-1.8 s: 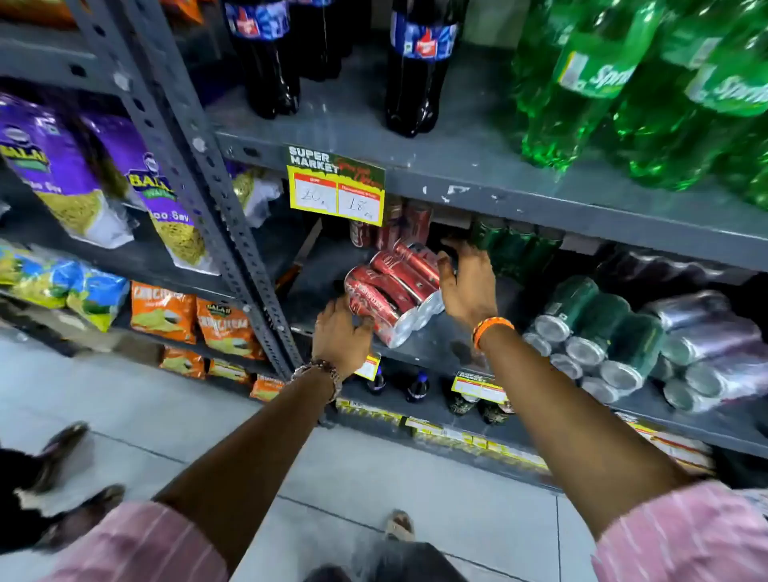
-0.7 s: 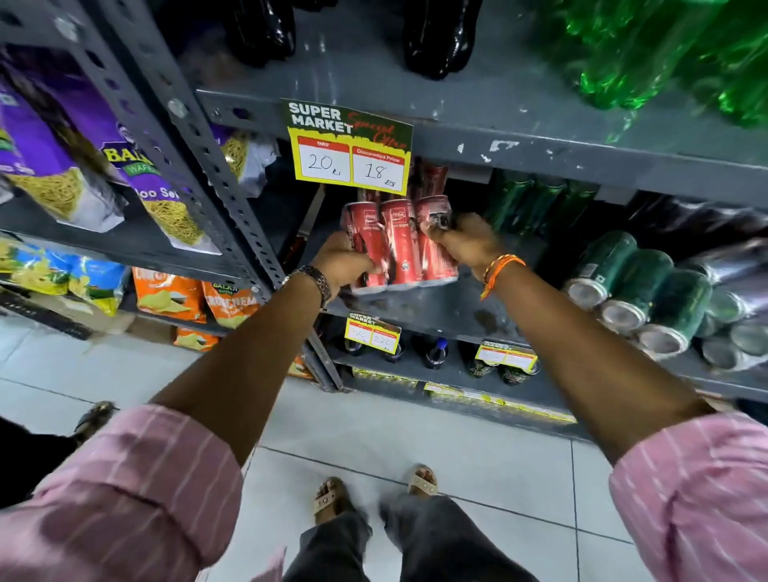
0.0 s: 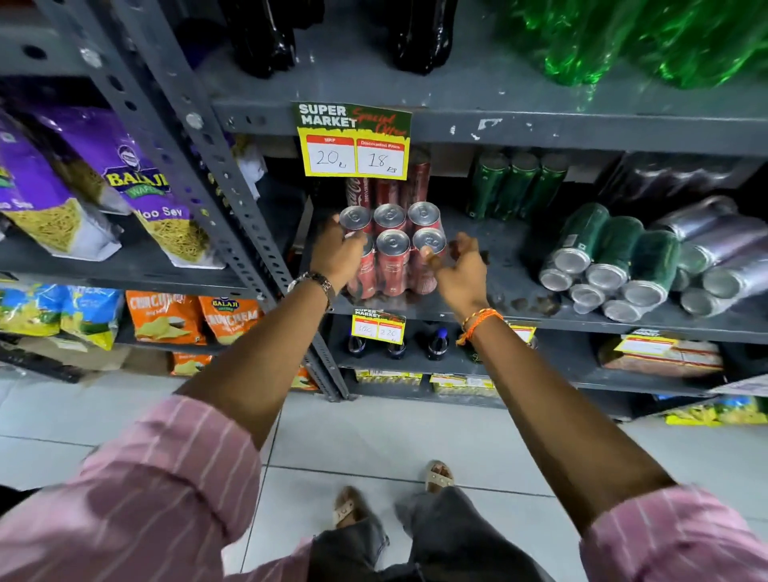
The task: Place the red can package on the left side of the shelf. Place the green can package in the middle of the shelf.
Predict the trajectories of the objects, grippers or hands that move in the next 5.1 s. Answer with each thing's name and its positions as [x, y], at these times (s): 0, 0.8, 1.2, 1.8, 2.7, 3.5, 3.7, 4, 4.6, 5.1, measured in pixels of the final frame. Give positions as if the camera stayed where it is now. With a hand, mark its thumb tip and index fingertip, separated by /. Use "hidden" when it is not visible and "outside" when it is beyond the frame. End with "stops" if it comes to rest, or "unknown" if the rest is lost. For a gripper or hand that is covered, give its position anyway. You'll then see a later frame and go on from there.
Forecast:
red six-pack of cans: [391, 247] [390, 245] [388, 249] [383, 245] [353, 252] stops
green six-pack of cans: [610, 262] [610, 262] [610, 262] [610, 262] [612, 264] [560, 250] [550, 226] [540, 244] [547, 254] [544, 251]
left hand: [360, 235]/[353, 221] [358, 226]/[355, 229] [398, 194]/[397, 202] [353, 226]/[349, 244] [572, 230]/[537, 212] [553, 234]/[541, 239] [549, 226]/[507, 215] [530, 269]/[503, 243] [532, 215]/[525, 205] [539, 259]/[530, 244]
right hand: [425, 251]/[454, 239] [422, 217]/[416, 213] [378, 274]/[400, 254] [424, 233]/[415, 218] [683, 245]/[679, 249] [613, 236]/[639, 241] [601, 225]/[618, 228] [579, 272]/[601, 245] [606, 253]/[611, 250] [597, 211]/[590, 206]

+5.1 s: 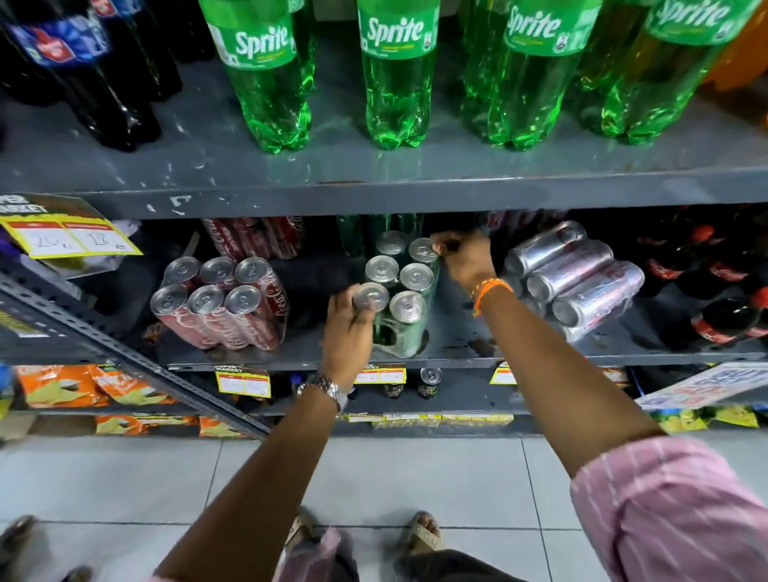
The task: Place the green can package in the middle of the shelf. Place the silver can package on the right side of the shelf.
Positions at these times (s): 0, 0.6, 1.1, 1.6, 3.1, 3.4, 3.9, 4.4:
green six-pack of cans: [397, 292] [397, 291] [393, 292] [381, 295] [395, 292] stops
silver six-pack of cans: [574, 278] [574, 278] [574, 278] [574, 278] [568, 292] [573, 272] [563, 291] [576, 292]
left hand: [368, 307]/[366, 289] [399, 237]/[399, 247] [348, 270]/[347, 270] [340, 299]/[331, 299] [570, 257]/[534, 279] [558, 258]/[529, 260] [539, 319]/[514, 296] [573, 223]/[550, 238]
right hand: [440, 248]/[438, 243] [392, 308]/[420, 298] [432, 290]/[443, 277] [422, 268]/[423, 256] [601, 275]/[606, 296] [598, 272]/[615, 278] [593, 331]/[615, 302] [625, 299]/[628, 281]

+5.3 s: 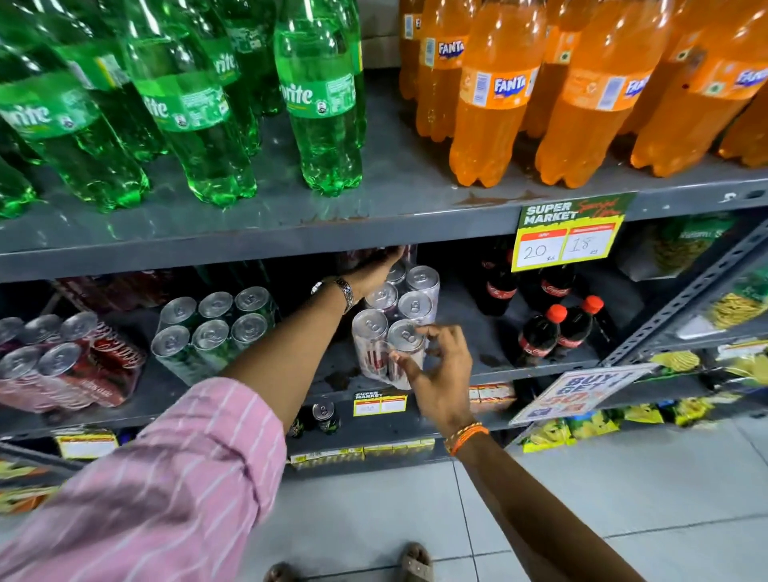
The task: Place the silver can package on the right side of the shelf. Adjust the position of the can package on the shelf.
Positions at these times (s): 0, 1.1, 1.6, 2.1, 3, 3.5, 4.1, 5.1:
green six-pack of cans: [215, 334] [215, 334] [215, 334] [215, 334] [217, 348] [220, 349] [226, 348] [226, 348]
left hand: [408, 243]/[404, 244] [370, 358]/[351, 321] [379, 371]/[354, 345] [294, 364]/[283, 342] [195, 386]/[176, 360] [196, 388]/[177, 360] outside outside
right hand: [393, 358]/[413, 332] [417, 343]/[430, 327] [429, 352]/[436, 333] [392, 334]/[428, 300] [238, 368]/[260, 351] [237, 376]/[260, 352] [45, 410]/[72, 363] [49, 416]/[84, 375]

